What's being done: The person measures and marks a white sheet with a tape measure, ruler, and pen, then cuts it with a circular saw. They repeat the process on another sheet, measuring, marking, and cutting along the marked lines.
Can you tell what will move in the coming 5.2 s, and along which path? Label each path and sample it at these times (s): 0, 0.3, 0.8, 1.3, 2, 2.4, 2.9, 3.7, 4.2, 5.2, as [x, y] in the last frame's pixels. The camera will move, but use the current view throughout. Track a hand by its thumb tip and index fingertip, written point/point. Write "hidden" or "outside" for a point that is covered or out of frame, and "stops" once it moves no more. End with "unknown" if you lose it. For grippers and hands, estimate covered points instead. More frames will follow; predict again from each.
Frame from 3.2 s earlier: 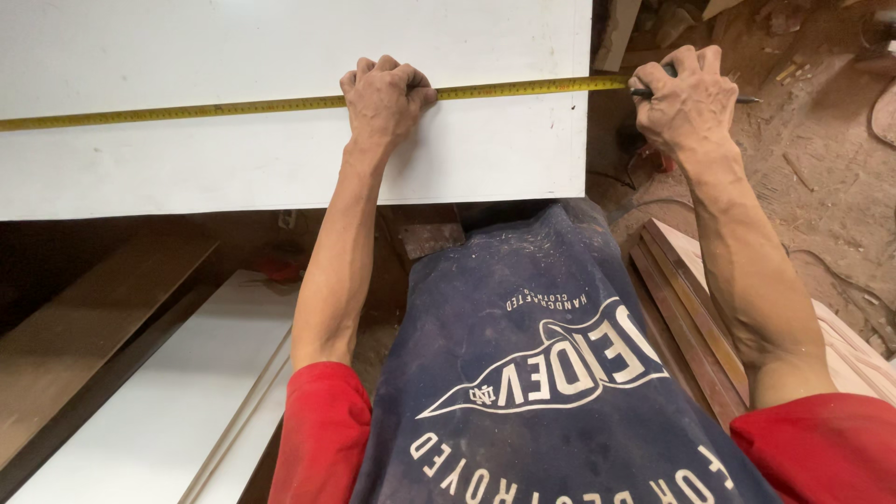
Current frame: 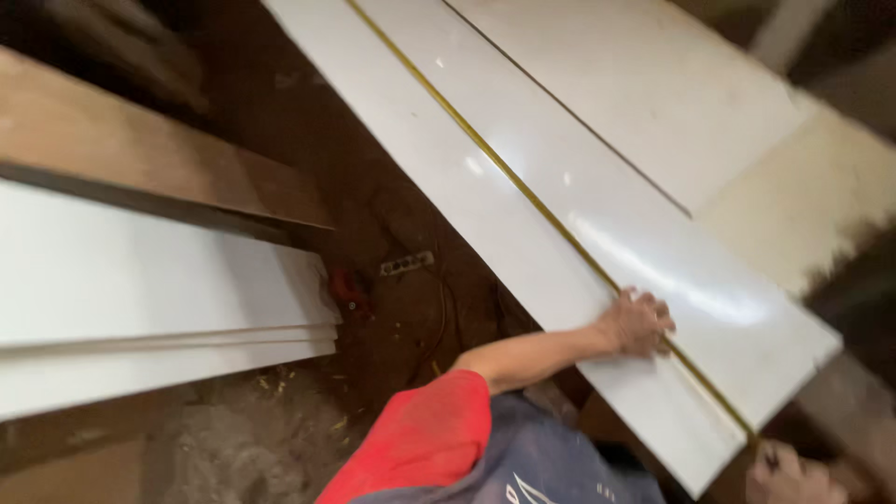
tape measure with yellow blade: [767, 456] [742, 500] outside [640, 501] [622, 411] stops
left hand: [670, 360]/[670, 332] [669, 391]/[673, 369] outside outside outside outside [622, 389]/[647, 361] [592, 405]/[639, 362] [606, 402]/[643, 367] [616, 409]/[657, 388]
right hand: [758, 449]/[771, 443] [730, 495]/[729, 496] outside [630, 472]/[630, 479] outside outside outside [600, 488]/[620, 488] [617, 470]/[631, 477] [631, 466]/[644, 473]

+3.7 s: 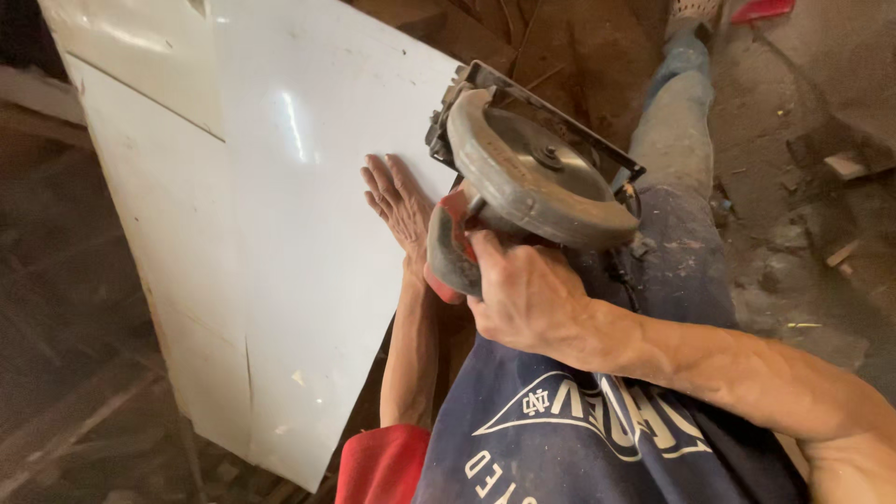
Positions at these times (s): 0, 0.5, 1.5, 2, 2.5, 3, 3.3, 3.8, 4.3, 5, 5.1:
red and grey circular saw: [521, 175] [513, 171] [503, 157] [490, 148] [475, 142] [454, 133] [445, 127] [427, 119] [408, 111] [378, 91] [375, 89]
left hand: [460, 189]/[390, 162] [444, 187]/[390, 161] [439, 191]/[393, 160] [440, 189]/[392, 161] [436, 188]/[392, 159] [381, 200]/[384, 164] unknown
right hand: [474, 290]/[479, 242] [445, 283]/[459, 240] [433, 274]/[445, 234] [422, 270]/[435, 227] [413, 261]/[422, 216] [396, 253]/[406, 210] [383, 246]/[395, 201] [372, 240]/[381, 195] [344, 223]/[363, 187] [310, 200]/[333, 171] [304, 197]/[328, 168]

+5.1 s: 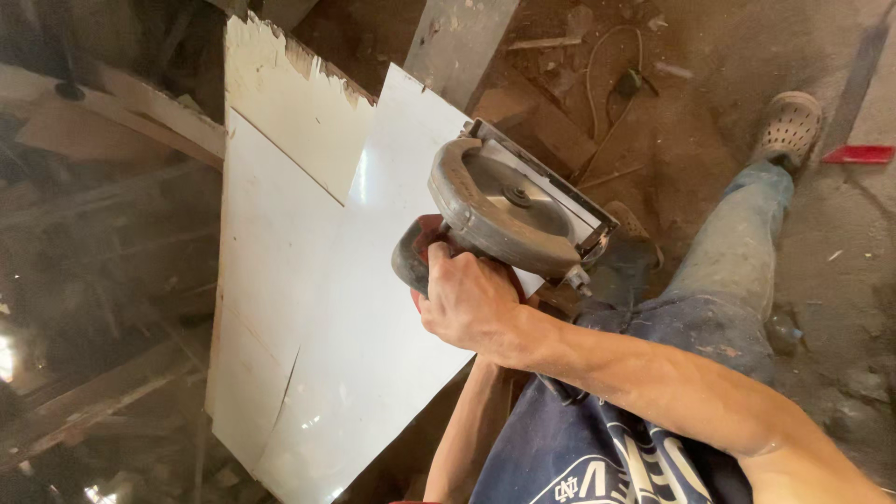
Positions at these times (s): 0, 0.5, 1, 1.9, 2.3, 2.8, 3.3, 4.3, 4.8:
red and grey circular saw: [501, 210] [492, 205] [491, 204] [450, 171] [429, 157] [405, 137] [382, 120] [353, 126] outside
right hand: [420, 288]/[442, 263] [409, 279]/[434, 250] [410, 287]/[432, 263] [377, 253]/[402, 227] [359, 233]/[385, 208] [345, 207]/[361, 187] [329, 189]/[341, 194] [367, 186]/[353, 145] [757, 36]/outside

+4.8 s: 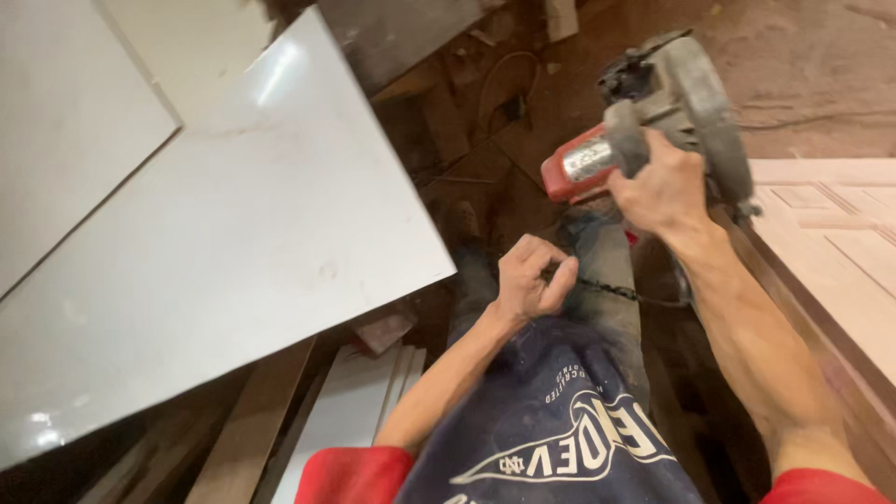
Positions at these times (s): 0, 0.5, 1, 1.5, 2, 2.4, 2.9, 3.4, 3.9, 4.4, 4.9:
red and grey circular saw: [658, 126] [652, 82] [631, 120] stops
long glossy white sheet: [210, 266] [210, 266] [210, 266] [210, 266] [239, 309] [273, 379] [269, 409] [252, 425] [243, 436] [212, 430] [133, 368]
left hand: [565, 258]/[559, 261] [615, 177]/[607, 172] [585, 171]/[581, 168] [453, 255]/[463, 259] [356, 348]/[357, 337] [384, 455]/[377, 441] outside outside outside outside outside
right hand: [611, 167]/[630, 133] [607, 132]/[611, 126] [585, 186]/[586, 180] [457, 147]/[450, 147] [444, 312]/[457, 301] [399, 338]/[388, 306] [410, 368]/[416, 338] [307, 403]/[328, 374] [221, 449]/[176, 440] outside [67, 271]/[73, 240]

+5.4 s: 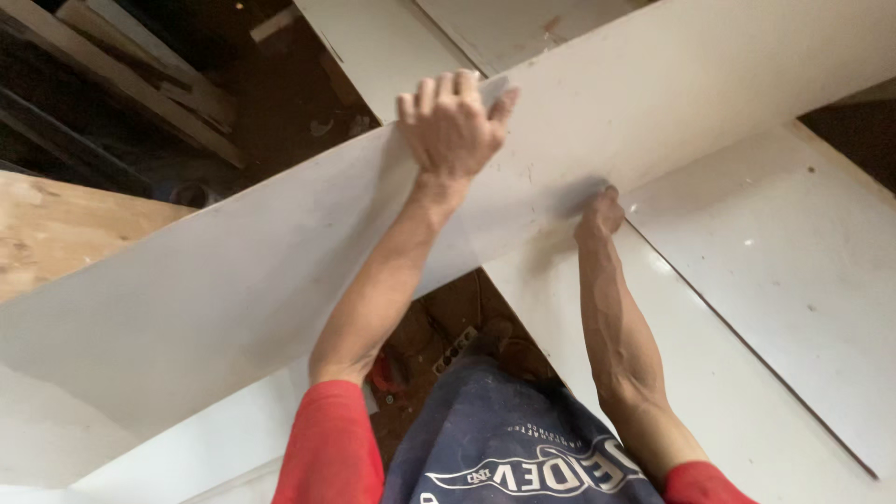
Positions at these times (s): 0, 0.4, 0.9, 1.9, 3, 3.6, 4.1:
long glossy white sheet: [448, 203] [464, 169] [514, 148] [634, 319] [720, 374] [774, 424] [774, 424]
left hand: [512, 85]/[466, 90] [504, 17]/[468, 56] outside/[563, 15] [710, 177]/[674, 161] outside outside outside
right hand: [612, 181]/[596, 193] [617, 189]/[602, 202] [658, 213]/[637, 223] [630, 425]/[617, 418] outside outside outside

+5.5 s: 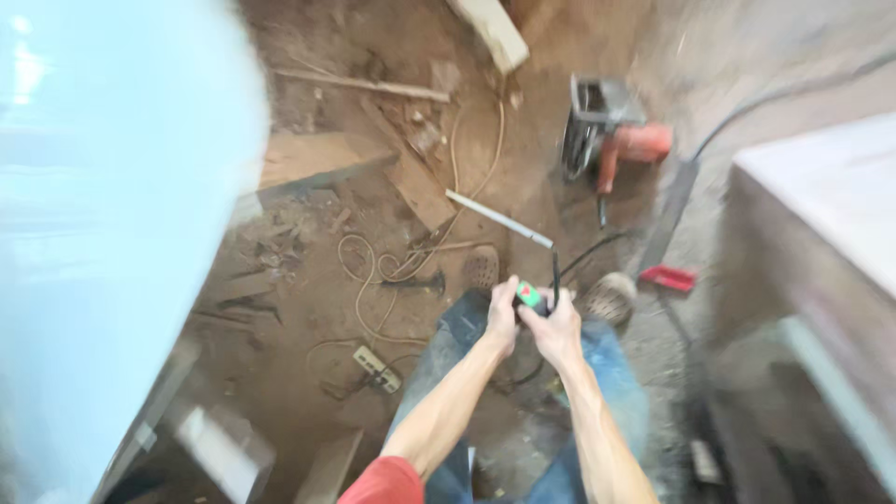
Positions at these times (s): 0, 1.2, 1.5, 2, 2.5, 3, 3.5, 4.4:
tape measure with yellow blade: [531, 297] [52, 356] [131, 321] [135, 274] [178, 228] [141, 274] [96, 274] outside
black pen: [556, 277] [140, 261] [160, 271] [152, 236] [251, 145] [198, 191] [137, 216] outside
left hand: [514, 284]/[520, 289] [11, 456]/[35, 435] [103, 371]/[122, 358] [97, 332]/[125, 308] [104, 373]/[121, 356] [86, 376]/[101, 362] [77, 350]/[111, 336] [183, 112]/[112, 77]
right hand: [525, 310]/[541, 295] [168, 300]/[197, 272] [188, 290]/[215, 263] [176, 256]/[213, 233] [263, 190]/[302, 162] [221, 231]/[257, 199] [161, 239]/[189, 228] outside

